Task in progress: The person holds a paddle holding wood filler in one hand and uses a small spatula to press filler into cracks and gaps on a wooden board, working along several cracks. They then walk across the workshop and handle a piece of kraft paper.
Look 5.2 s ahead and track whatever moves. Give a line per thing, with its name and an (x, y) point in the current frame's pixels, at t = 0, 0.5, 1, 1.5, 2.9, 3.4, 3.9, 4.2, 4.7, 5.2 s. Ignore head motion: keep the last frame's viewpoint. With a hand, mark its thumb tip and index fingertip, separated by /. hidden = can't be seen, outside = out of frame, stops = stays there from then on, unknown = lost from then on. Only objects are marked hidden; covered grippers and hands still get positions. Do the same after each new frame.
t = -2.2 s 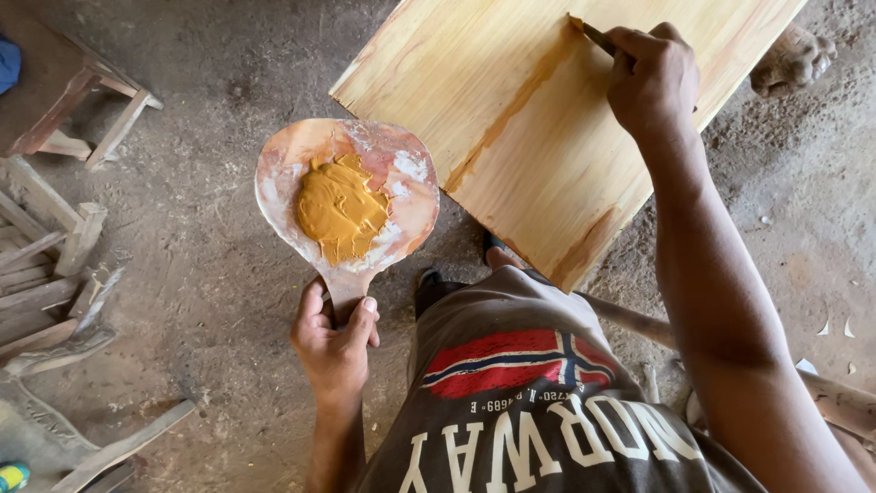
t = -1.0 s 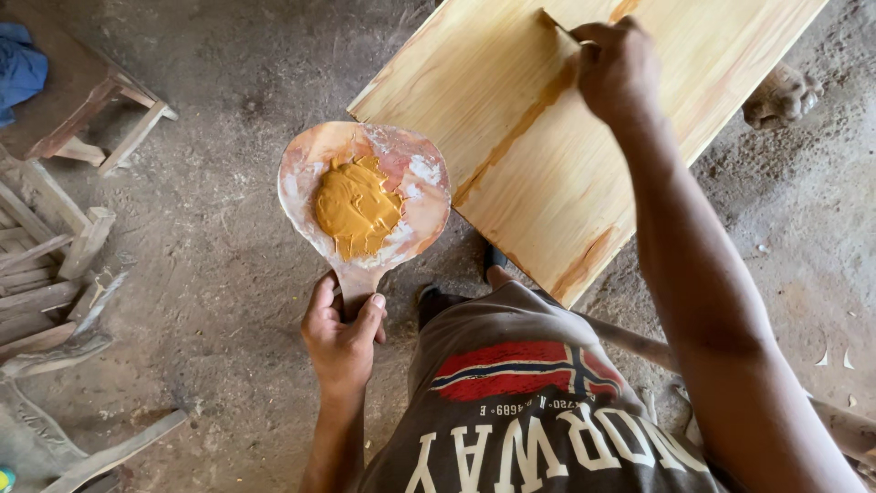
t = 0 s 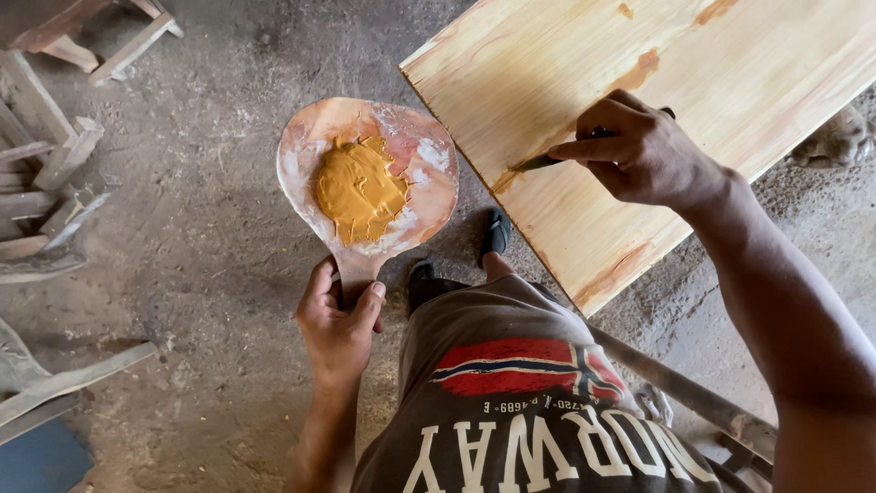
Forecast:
wooden paddle with wood filler: (365, 188) (353, 199) (361, 196) (364, 193) (364, 192) (360, 185) (353, 160) (366, 124) (432, 96) (458, 85)
small black-handled spatula: (575, 149) (597, 144) (572, 152) (573, 156) (569, 163) (566, 181) (621, 150) (561, 189) (556, 172) (548, 188)
left hand: (378, 286)/(358, 256) (371, 298)/(351, 269) (377, 295)/(355, 262) (377, 293)/(356, 261) (375, 292)/(355, 261) (380, 287)/(359, 259) (352, 265)/(342, 245) (336, 222)/(329, 195) (386, 197)/(379, 151) (415, 194)/(403, 150)
right hand: (570, 156)/(554, 155) (584, 157)/(572, 156) (573, 155)/(556, 156) (567, 165)/(549, 168) (572, 164)/(556, 157) (573, 192)/(543, 171) (628, 180)/(622, 144) (586, 190)/(572, 169) (563, 182)/(539, 154) (557, 185)/(548, 180)

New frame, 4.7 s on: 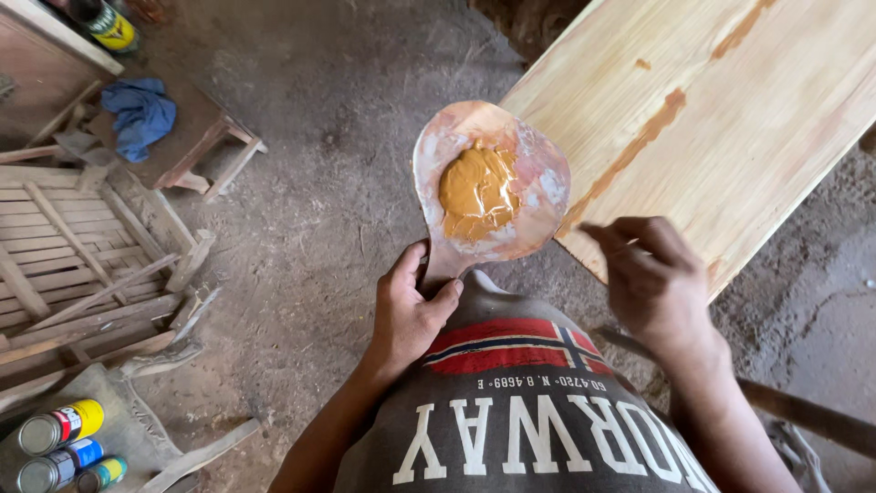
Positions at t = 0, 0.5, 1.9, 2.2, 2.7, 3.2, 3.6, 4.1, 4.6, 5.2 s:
wooden paddle with wood filler: (485, 192) (506, 180) (446, 213) (442, 215) (452, 204) (449, 195) (456, 191) (469, 189) (519, 179) (484, 183)
small black-handled spatula: (606, 238) (602, 254) (607, 197) (637, 178) (623, 242) (648, 234) (644, 236) (688, 200) (589, 221) (680, 210)
left hand: (457, 280)/(446, 242) (482, 275)/(467, 239) (454, 308)/(434, 280) (451, 311)/(431, 280) (452, 299)/(433, 269) (448, 290)/(430, 260) (451, 286)/(437, 256) (463, 283)/(449, 255) (494, 276)/(476, 239) (472, 281)/(456, 250)
right hand: (616, 245)/(587, 226) (610, 250)/(600, 247) (606, 205)/(578, 211) (636, 182)/(606, 180) (634, 248)/(600, 241) (660, 238)/(617, 226) (656, 247)/(630, 229) (701, 219)/(690, 190) (603, 239)/(577, 212) (698, 211)/(671, 204)

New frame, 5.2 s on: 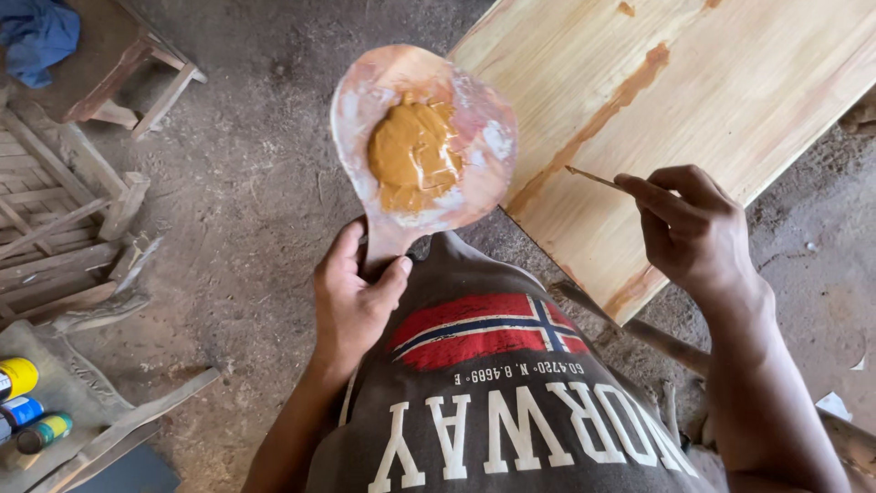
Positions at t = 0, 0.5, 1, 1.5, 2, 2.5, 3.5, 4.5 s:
wooden paddle with wood filler: (419, 151) (407, 148) (395, 153) (396, 149) (400, 148) (406, 148) (463, 139) (435, 146)
small black-handled spatula: (627, 189) (629, 157) (615, 173) (640, 155) (646, 160) (659, 152) (543, 194) (639, 135)
left hand: (404, 260)/(388, 225) (394, 261)/(376, 221) (385, 261)/(370, 226) (387, 256)/(370, 220) (390, 255)/(375, 220) (394, 252)/(380, 218) (430, 242)/(414, 199) (410, 252)/(398, 214)
right hand: (645, 191)/(619, 182) (624, 161)/(604, 150) (626, 177)/(603, 168) (661, 161)/(644, 149) (648, 175)/(633, 159) (671, 163)/(657, 150) (563, 208)/(535, 182) (653, 137)/(631, 130)

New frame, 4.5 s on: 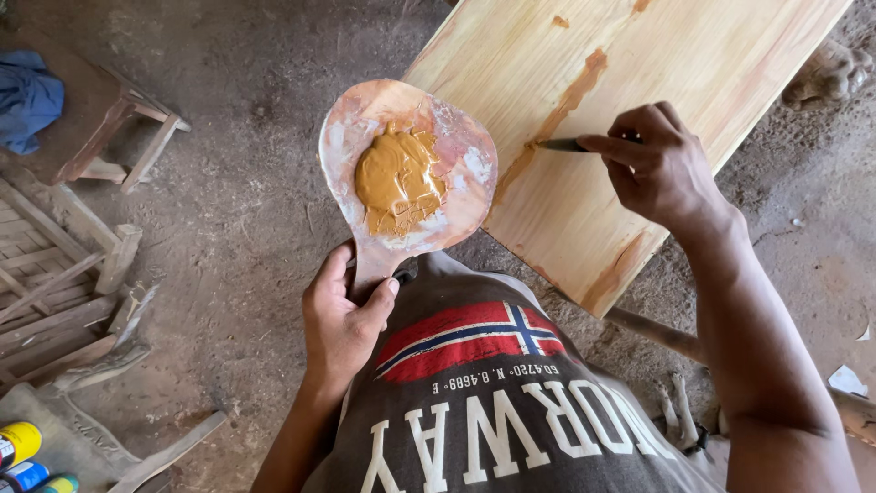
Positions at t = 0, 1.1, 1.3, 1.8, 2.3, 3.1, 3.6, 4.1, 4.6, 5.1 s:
wooden paddle with wood filler: (404, 178) (372, 183) (376, 180) (376, 178) (385, 170) (393, 176) (388, 180) (386, 180) (361, 193) (344, 207)
small black-handled spatula: (597, 145) (568, 181) (585, 158) (647, 105) (621, 134) (635, 103) (651, 96) (647, 103) (562, 203) (574, 254)
left hand: (391, 282)/(376, 246) (373, 284)/(356, 254) (373, 282)/(357, 251) (374, 280)/(358, 248) (377, 275)/(362, 239) (380, 278)/(366, 243) (380, 279)/(368, 247) (377, 280)/(364, 249) (361, 288)/(347, 260) (341, 291)/(334, 272)
right hand: (610, 146)/(589, 142) (589, 187)/(559, 169) (598, 172)/(577, 157) (660, 123)/(647, 108) (633, 142)/(610, 133) (640, 114)/(630, 91) (661, 114)/(651, 91) (657, 124)/(641, 110) (581, 212)/(558, 194) (587, 276)/(575, 248)

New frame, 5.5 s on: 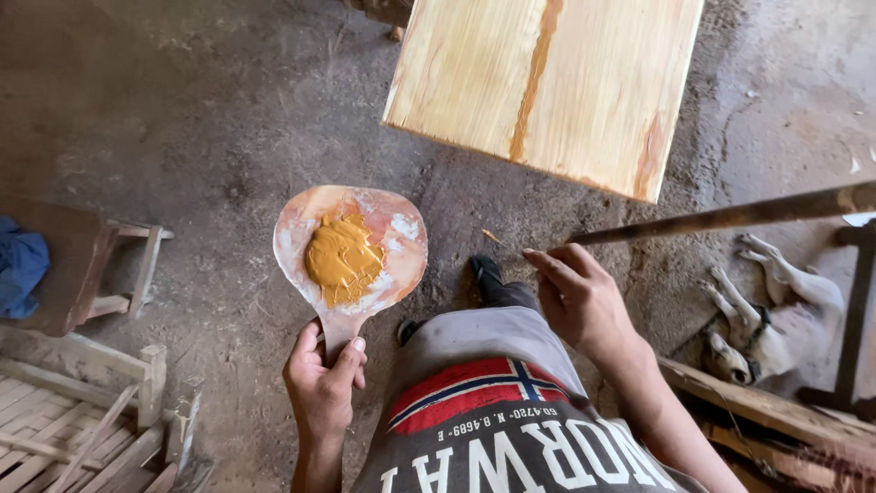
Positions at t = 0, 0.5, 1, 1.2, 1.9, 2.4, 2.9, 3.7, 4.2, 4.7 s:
wooden paddle with wood filler: (348, 259) (381, 238) (585, 111) (619, 70) (653, 31) (652, 30) (644, 42) (637, 50) (636, 55) (554, 103)
small black-handled spatula: (531, 256) (683, 169) outside outside outside outside outside outside outside outside
left hand: (358, 340)/(346, 318) (381, 333)/(370, 304) (600, 207)/(572, 180) (639, 162)/(604, 141) (670, 108)/(639, 94) (666, 112)/(639, 97) (660, 123)/(632, 112) (657, 132)/(627, 120) (654, 139)/(622, 122) (597, 194)/(573, 179)
right hand: (545, 278)/(526, 254) (697, 185)/(688, 161) outside outside outside outside outside outside outside outside

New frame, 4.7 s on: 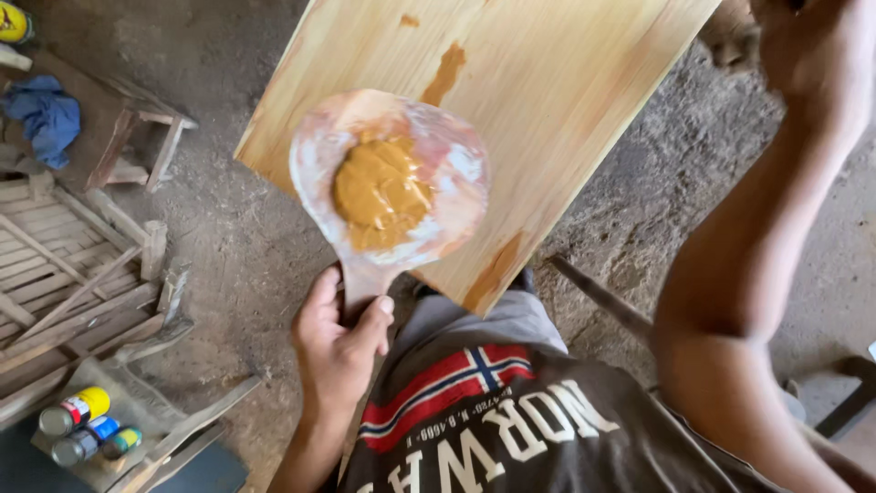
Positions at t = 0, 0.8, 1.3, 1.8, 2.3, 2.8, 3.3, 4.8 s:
wooden paddle with wood filler: (386, 190) (286, 310) (270, 330) (311, 327) (297, 332) (272, 315) (287, 253) (226, 208)
small black-handled spatula: (725, 52) (522, 336) (537, 354) (527, 304) (521, 317) (377, 348) (337, 300) (387, 266)
left hand: (385, 300)/(375, 274) (287, 390)/(282, 362) (278, 408)/(274, 383) (309, 402)/(307, 373) (301, 406)/(297, 379) (283, 393)/(273, 364) (280, 342)/(272, 319) (196, 284)/(204, 253)
right hand: outside (530, 341)/(522, 326) (543, 362)/(532, 345) (537, 308)/(540, 311) (521, 336)/(501, 302) (393, 356)/(371, 346) (364, 313)/(330, 296) (397, 276)/(385, 264)

